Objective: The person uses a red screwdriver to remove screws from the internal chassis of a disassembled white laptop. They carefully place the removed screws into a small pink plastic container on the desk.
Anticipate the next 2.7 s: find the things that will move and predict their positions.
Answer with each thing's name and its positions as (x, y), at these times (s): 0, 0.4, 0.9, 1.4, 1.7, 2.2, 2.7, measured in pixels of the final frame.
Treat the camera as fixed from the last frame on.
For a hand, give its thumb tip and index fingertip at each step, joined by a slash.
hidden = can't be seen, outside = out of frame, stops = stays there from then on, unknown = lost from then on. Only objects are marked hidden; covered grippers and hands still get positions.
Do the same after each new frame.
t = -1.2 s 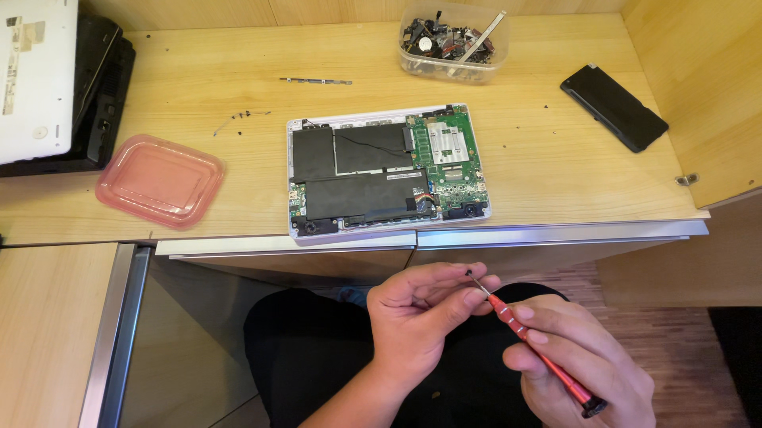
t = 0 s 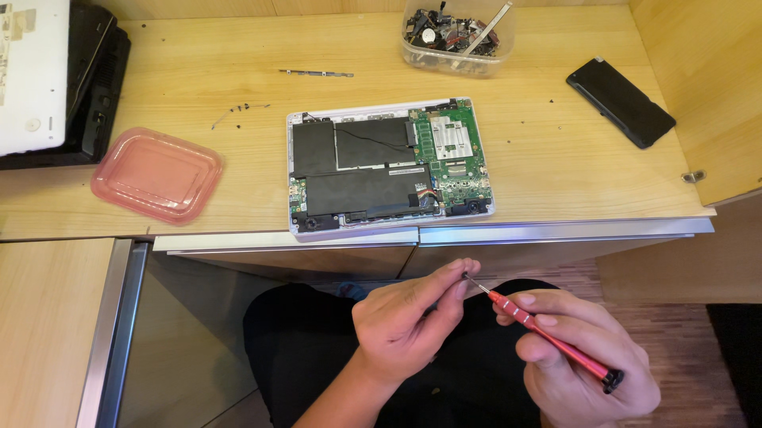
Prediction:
red precision screwdriver: (547, 334) (547, 336) (549, 336) (433, 211) (357, 179) (348, 179) (347, 182)
tiny black screw: (464, 275) (464, 276) (468, 278) (369, 225) hidden hidden hidden
left hand: (462, 285)/(461, 262) (461, 284)/(461, 264) (466, 283)/(463, 261) (264, 177)/(261, 156) (274, 179)/(270, 156) stops
right hand: (525, 348)/(541, 319) (523, 346)/(542, 321) (526, 344)/(545, 321) (420, 212)/(423, 212) (345, 182)/(347, 188) (336, 179)/(341, 191) (334, 182)/(338, 192)

